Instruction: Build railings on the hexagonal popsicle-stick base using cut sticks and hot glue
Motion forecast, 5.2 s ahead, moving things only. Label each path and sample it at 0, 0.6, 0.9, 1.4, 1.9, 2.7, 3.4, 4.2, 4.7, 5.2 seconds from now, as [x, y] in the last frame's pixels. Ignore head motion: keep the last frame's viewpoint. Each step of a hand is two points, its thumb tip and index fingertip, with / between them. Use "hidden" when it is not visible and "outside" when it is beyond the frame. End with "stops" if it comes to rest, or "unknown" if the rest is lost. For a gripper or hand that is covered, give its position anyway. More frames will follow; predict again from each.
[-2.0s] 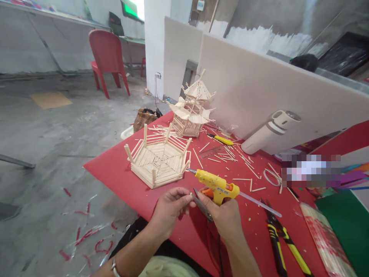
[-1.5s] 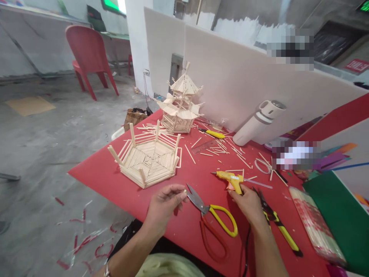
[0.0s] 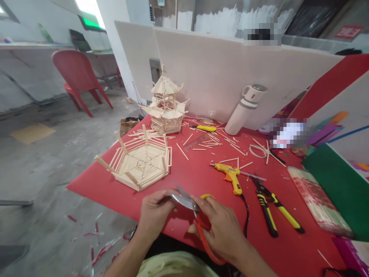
yellow hot glue gun: [230, 173] [230, 173] [230, 173] [230, 173] [230, 173] [230, 173] [230, 173] [230, 173] [232, 173] [196, 168]
scissors with red and yellow handles: [195, 208] [195, 208] [195, 209] [197, 210] [197, 212] [198, 213] [208, 196] [202, 193] stops
short wooden stick piece: [171, 195] [171, 196] [172, 196] [171, 197] [173, 198] [174, 199] [177, 188] [173, 186] [171, 182] [167, 178]
left hand: [178, 199]/[178, 199] [179, 198]/[178, 199] [178, 198]/[179, 200] [178, 200]/[181, 200] [178, 200]/[182, 202] [179, 202]/[181, 206] [179, 193]/[177, 189] [174, 187]/[170, 186] [172, 183]/[168, 184] [168, 179]/[164, 179]
right hand: [195, 222]/[192, 200] [193, 226]/[192, 201] [192, 226]/[192, 202] [193, 229]/[192, 201] [194, 232]/[191, 206] [194, 230]/[193, 205] [211, 206]/[212, 190] [225, 188]/[229, 186] [235, 181]/[236, 182] [197, 179]/[202, 180]

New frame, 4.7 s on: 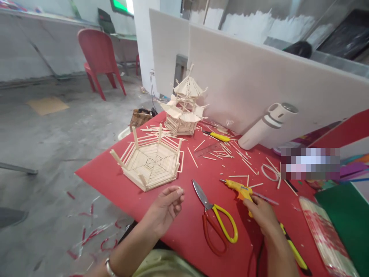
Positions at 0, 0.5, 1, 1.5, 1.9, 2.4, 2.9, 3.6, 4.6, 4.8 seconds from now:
yellow hot glue gun: [242, 192] [209, 181] [199, 181] [202, 184] [204, 186] [205, 186] [204, 186] [231, 179] stops
short wooden stick piece: [182, 190] [177, 184] [175, 182] [177, 185] [177, 186] [177, 186] [176, 185] [175, 183] [175, 179] [175, 178]
left hand: [183, 191]/[177, 191] [179, 186]/[174, 185] [179, 182]/[176, 186] [179, 184]/[176, 188] [180, 185]/[177, 189] [180, 185]/[176, 189] [179, 184]/[176, 188] [178, 183]/[176, 189] [178, 179]/[177, 186] [178, 178]/[177, 186]
right hand: [244, 200]/[245, 201] [211, 195]/[215, 195] [198, 188]/[207, 187] [205, 193]/[212, 189] [209, 196]/[213, 192] [210, 197]/[214, 192] [208, 196]/[213, 191] [232, 187]/[230, 193] [185, 191]/[178, 194] [184, 191]/[178, 194]

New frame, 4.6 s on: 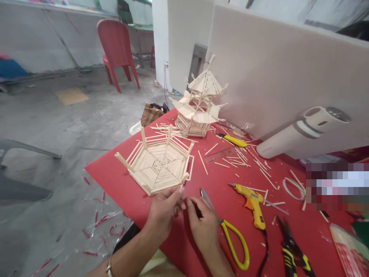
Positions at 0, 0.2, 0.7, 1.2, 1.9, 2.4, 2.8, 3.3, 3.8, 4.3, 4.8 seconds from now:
right hand: [191, 202]/[185, 203] [191, 202]/[184, 203] [189, 203]/[183, 203] [188, 203]/[182, 204] [188, 203]/[182, 203] [189, 204]/[182, 204] [189, 203]/[182, 204] [190, 198]/[186, 197] [187, 191]/[183, 190] stops

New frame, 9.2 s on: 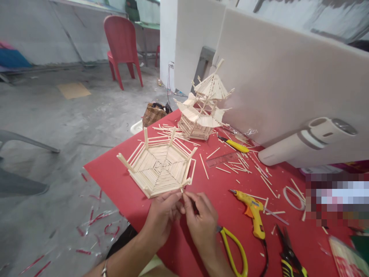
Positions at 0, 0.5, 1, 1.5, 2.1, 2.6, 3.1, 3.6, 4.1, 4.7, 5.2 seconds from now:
scissors with red and yellow handles: [219, 228] [219, 228] [219, 228] [219, 228] [219, 228] [219, 228] [219, 228] [219, 228] [219, 228] [217, 225] [229, 230]
short wooden stick piece: hidden hidden hidden hidden hidden hidden hidden hidden hidden [246, 213] [222, 216]
left hand: [182, 192]/[184, 197] [183, 193]/[183, 199] [183, 193]/[184, 198] [183, 193]/[184, 198] [185, 197]/[184, 197] [201, 223]/[195, 219] [248, 224]/[239, 218] [244, 184]/[241, 183] [246, 179]/[244, 178] [252, 216]/[240, 204] [229, 220]/[218, 213]
right hand: [188, 198]/[185, 196] [188, 198]/[185, 196] [188, 198]/[185, 196] [188, 198]/[185, 196] [191, 202]/[187, 199] [216, 224]/[212, 219] [263, 231]/[257, 226] [258, 227]/[251, 223] [236, 230]/[235, 236] [225, 257]/[225, 234] [233, 250]/[238, 226]

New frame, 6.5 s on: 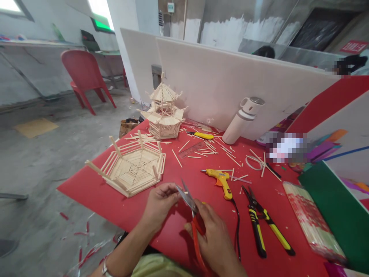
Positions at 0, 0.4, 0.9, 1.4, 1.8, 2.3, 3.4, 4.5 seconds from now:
scissors with red and yellow handles: [194, 209] [199, 209] [195, 206] [195, 205] [193, 205] [189, 204] stops
short wooden stick piece: [179, 192] [190, 188] [190, 187] [189, 184] [187, 182] [185, 180] [185, 180] hidden
left hand: [185, 194]/[182, 193] [188, 190]/[187, 193] [192, 186]/[188, 196] [189, 180]/[187, 193] [187, 179]/[185, 193] [186, 177]/[182, 189] stops
right hand: [190, 223]/[192, 202] [192, 218]/[190, 200] [189, 219]/[189, 199] [192, 216]/[190, 196] [185, 213]/[183, 192] [179, 214]/[181, 192] [187, 215]/[183, 190] [181, 213]/[182, 191]

